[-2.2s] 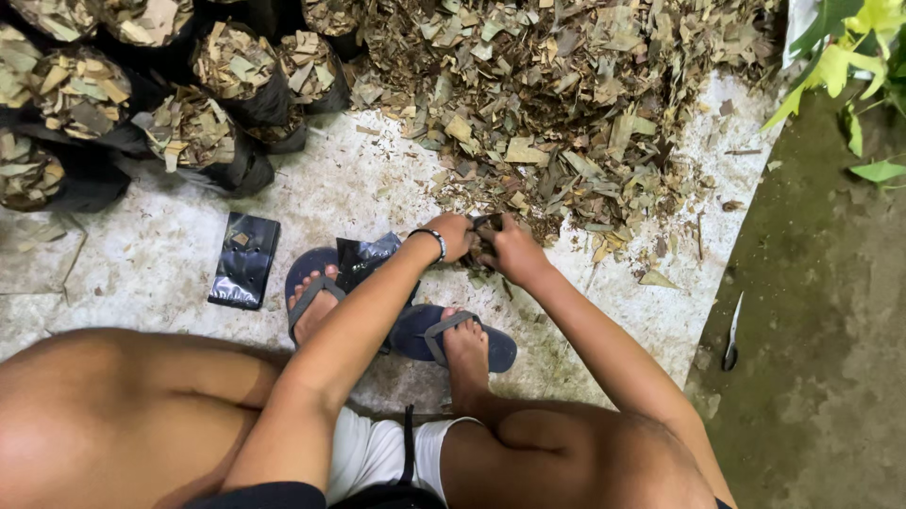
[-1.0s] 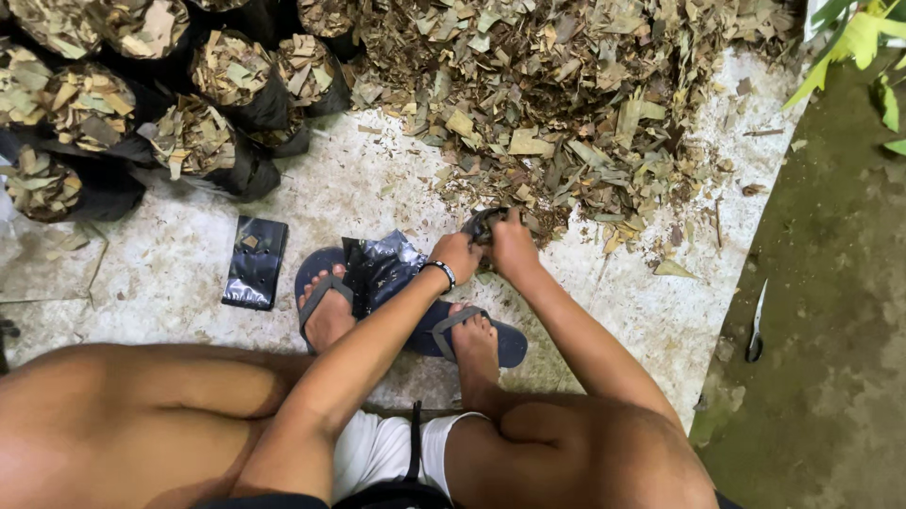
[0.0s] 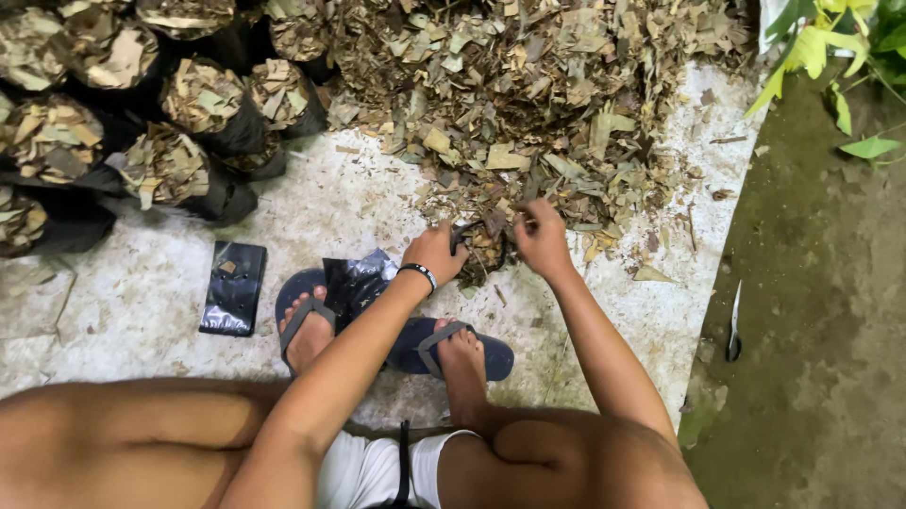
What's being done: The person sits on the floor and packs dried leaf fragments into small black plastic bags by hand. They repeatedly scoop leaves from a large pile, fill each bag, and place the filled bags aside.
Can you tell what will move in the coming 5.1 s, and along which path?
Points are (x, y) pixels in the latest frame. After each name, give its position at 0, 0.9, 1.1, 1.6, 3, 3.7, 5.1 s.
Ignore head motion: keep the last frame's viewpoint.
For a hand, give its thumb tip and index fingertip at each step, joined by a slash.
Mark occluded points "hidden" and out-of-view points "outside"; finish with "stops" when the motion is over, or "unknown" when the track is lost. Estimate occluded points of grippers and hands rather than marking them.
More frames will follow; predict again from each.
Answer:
handful of dried leaf fragments: hidden (476, 172) (494, 206) (499, 226) (474, 245) hidden hidden
left hand: (460, 250)/(446, 233) (463, 242)/(464, 224) (461, 242)/(462, 225) (461, 239)/(459, 229) (461, 240)/(463, 229) (461, 236)/(463, 232) (454, 257)/(446, 258)
right hand: (516, 222)/(517, 210) (478, 213)/(456, 178) (505, 227)/(480, 215) (506, 248)/(494, 221) (488, 262)/(483, 223) (479, 274)/(475, 268) (474, 260)/(476, 253)

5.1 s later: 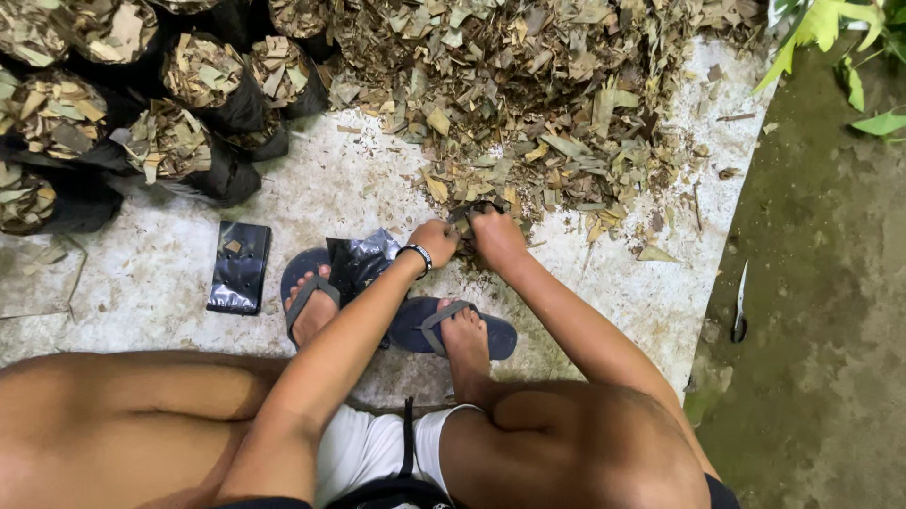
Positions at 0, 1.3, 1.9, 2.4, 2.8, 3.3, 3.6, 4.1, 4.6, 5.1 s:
left hand: (459, 235)/(452, 237) (469, 246)/(462, 252) (447, 225)/(442, 233) (459, 228)/(456, 214) (473, 227)/(477, 199) (456, 222)/(453, 216) (450, 218)/(456, 215) (464, 238)/(445, 243) (458, 239)/(442, 215) (456, 235)/(464, 212)
right hand: (479, 237)/(481, 230) (488, 246)/(479, 221) (497, 235)/(497, 217) (482, 244)/(475, 222) (484, 248)/(483, 214) (492, 252)/(466, 225) (482, 250)/(468, 235) (477, 247)/(471, 219) (477, 253)/(468, 227) (473, 236)/(470, 213)

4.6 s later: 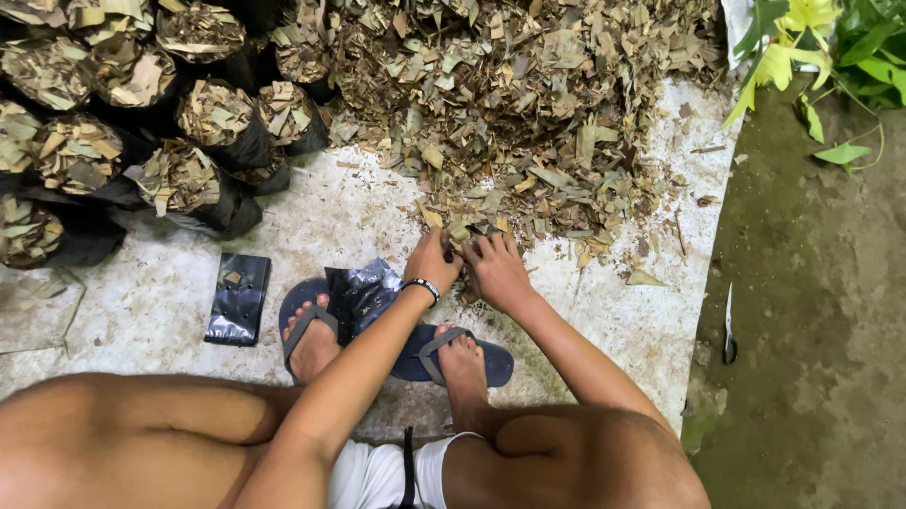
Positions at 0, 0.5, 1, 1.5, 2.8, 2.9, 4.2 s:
left hand: (459, 256)/(444, 234) (458, 252)/(465, 230) (454, 245)/(447, 245) (452, 248)/(448, 246) (442, 253)/(434, 252) (447, 253)/(433, 253) (471, 262)/(458, 232)

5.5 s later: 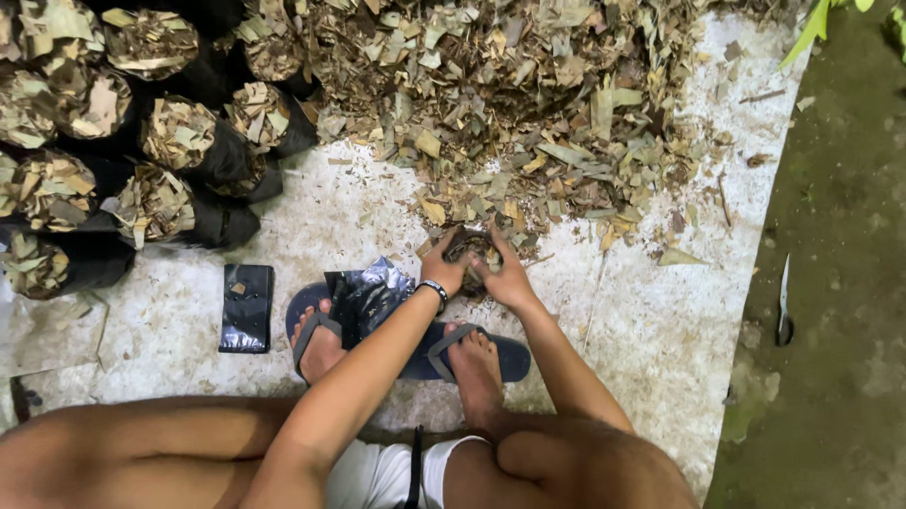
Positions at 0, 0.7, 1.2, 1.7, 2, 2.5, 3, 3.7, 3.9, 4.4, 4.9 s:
small black plastic bag of leaves: (473, 259) (475, 258) (476, 258) (474, 265) (476, 262) (483, 255) (473, 255) (473, 248) (473, 239) (478, 236) (474, 246)
left hand: (471, 255)/(453, 231) (458, 249)/(466, 230) (463, 250)/(469, 227) (471, 257)/(468, 230) (476, 259)/(474, 236) (468, 241)/(465, 231) (458, 237)/(431, 220) (465, 243)/(451, 220) (461, 239)/(452, 211) (443, 224)/(433, 210) (442, 266)/(432, 256)
right hand: (471, 261)/(491, 225) (475, 261)/(484, 238) (477, 249)/(486, 225) (477, 259)/(481, 235) (474, 263)/(480, 232) (485, 254)/(482, 231) (488, 252)/(488, 231) (480, 249)/(494, 228) (478, 241)/(494, 222) (488, 242)/(504, 215) (539, 239)/(534, 239)

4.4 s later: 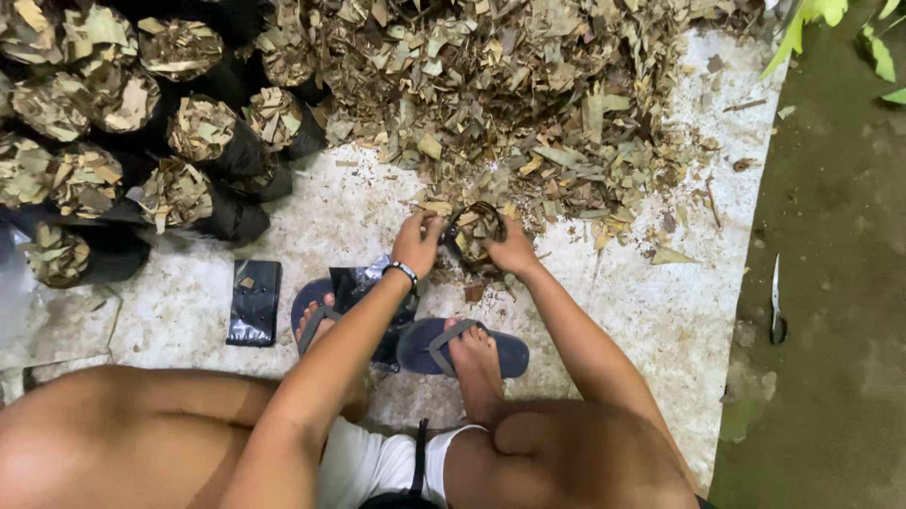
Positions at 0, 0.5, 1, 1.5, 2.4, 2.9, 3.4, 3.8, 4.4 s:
small black plastic bag of leaves: (474, 235) (470, 245) (487, 228) (416, 145) (470, 225) (474, 225) (468, 221) (470, 219) (460, 224)
thin brown twig: (539, 260) (539, 260) (539, 260) (539, 260) (547, 270) (601, 260) stops
left hand: (441, 223)/(431, 211) (440, 264)/(430, 255) (484, 262)/(467, 199) (451, 168)/(398, 120) (477, 254)/(449, 202) (477, 258)/(452, 198) (479, 246)/(449, 196) (480, 246)/(449, 193) (476, 239)/(461, 196)
right hand: (483, 240)/(499, 216) (531, 235)/(527, 236) (504, 291)/(505, 288) (429, 260)/(417, 237) (559, 279)/(557, 269) (523, 248)/(529, 234) (497, 251)/(471, 187) (531, 244)/(518, 226) (460, 234)/(451, 206)

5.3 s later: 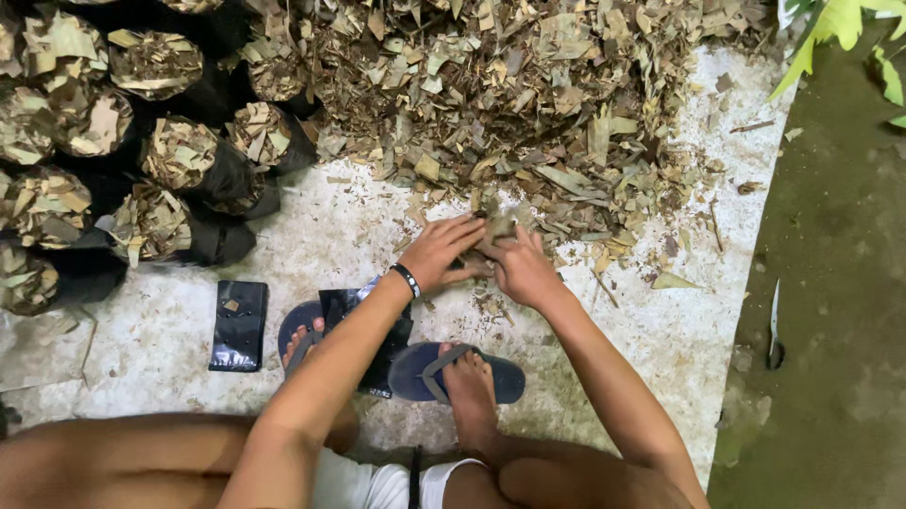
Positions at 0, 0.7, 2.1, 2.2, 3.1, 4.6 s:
small black plastic bag of leaves: (474, 252) (475, 251) (477, 263) (478, 261) (485, 266) (487, 265)
left hand: (476, 276)/(483, 227) (471, 264)/(477, 240) (481, 251)/(473, 228) (478, 249)/(472, 232) (485, 239)/(480, 229) (486, 241)/(468, 219)
right hand: (500, 264)/(482, 247) (484, 259)/(484, 236) (480, 265)/(487, 238) (484, 264)/(492, 235) (499, 258)/(492, 234) (503, 243)/(498, 228)

